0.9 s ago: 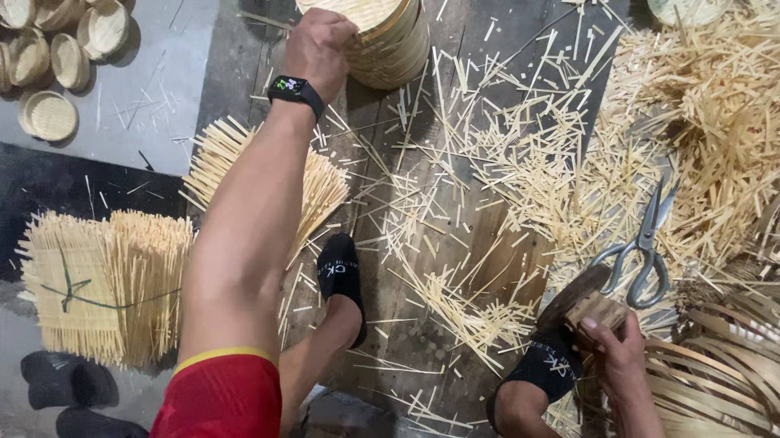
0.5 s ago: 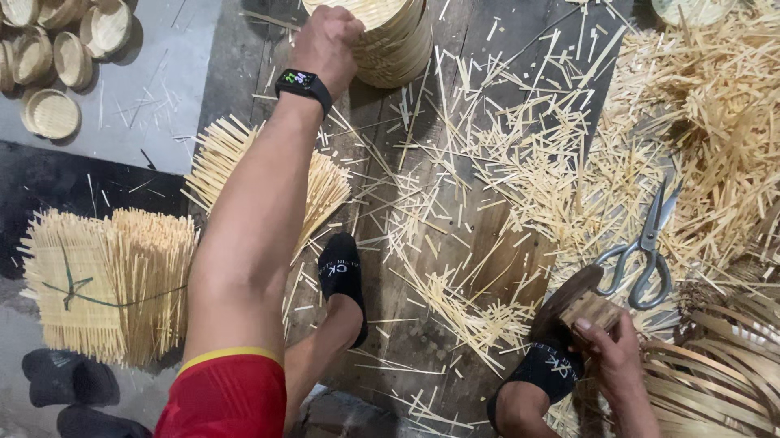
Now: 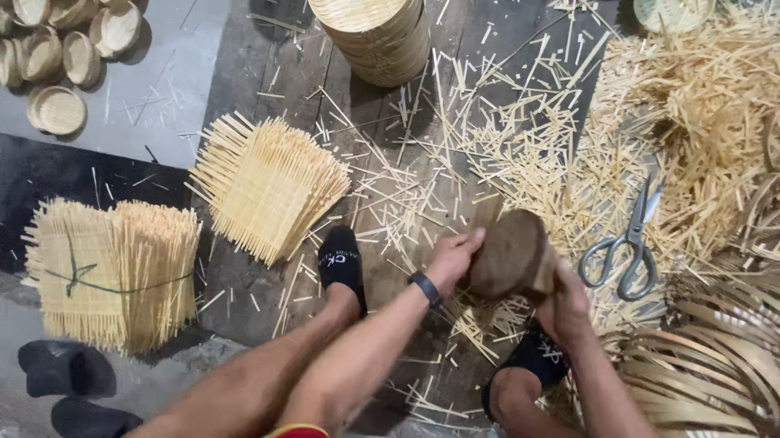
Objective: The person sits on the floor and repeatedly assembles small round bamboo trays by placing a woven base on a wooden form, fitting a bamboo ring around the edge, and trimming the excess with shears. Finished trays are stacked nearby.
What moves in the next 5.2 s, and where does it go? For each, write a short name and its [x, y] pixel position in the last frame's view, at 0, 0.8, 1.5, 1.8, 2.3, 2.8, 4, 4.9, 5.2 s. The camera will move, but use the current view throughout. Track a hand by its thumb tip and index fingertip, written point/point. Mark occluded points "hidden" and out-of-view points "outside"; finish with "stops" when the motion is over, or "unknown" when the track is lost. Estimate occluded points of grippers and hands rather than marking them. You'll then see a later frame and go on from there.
square woven bamboo base: [263, 186] [273, 172] [514, 253] [508, 257] [524, 255] stops
bamboo strip ring: hidden hidden hidden hidden hidden hidden hidden outside [565, 431]
left hand: [481, 234]/[480, 239] [304, 215]/[289, 207] [484, 302]/[492, 282] [451, 241]/[441, 235] [481, 293]/[504, 259] [480, 293]/[501, 258] [611, 253]/[600, 227] [587, 276]/[580, 348] [539, 254]/[531, 320]
right hand: [561, 261]/[531, 244] [534, 283]/[524, 292] [541, 268]/[548, 264] [538, 269]/[547, 265] [542, 264]/[553, 256] [544, 264]/[555, 259] outside [570, 374]/[590, 366] [541, 339]/[554, 336]

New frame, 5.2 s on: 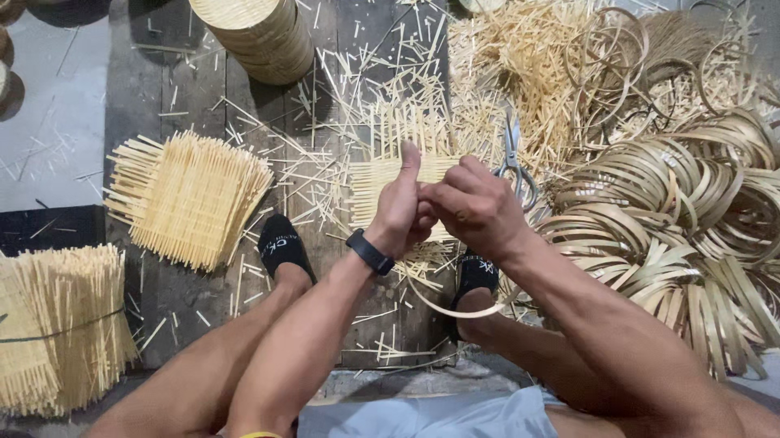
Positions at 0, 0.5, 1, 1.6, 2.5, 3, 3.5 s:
bamboo strip ring: [461, 265] [433, 204] [423, 198] [410, 190] [397, 206] [401, 211] [402, 213]
left hand: [401, 146]/[414, 201] [385, 141]/[390, 156] [378, 140]/[382, 164] [360, 159]/[363, 172] [360, 206]/[354, 196] [364, 209]/[356, 206] [362, 204]/[358, 206]
right hand: [422, 203]/[428, 194] [482, 147]/[464, 167] [474, 147]/[484, 183] [449, 184]/[448, 180] [433, 202]/[435, 199] [437, 205]/[442, 202] [439, 209]/[446, 204]

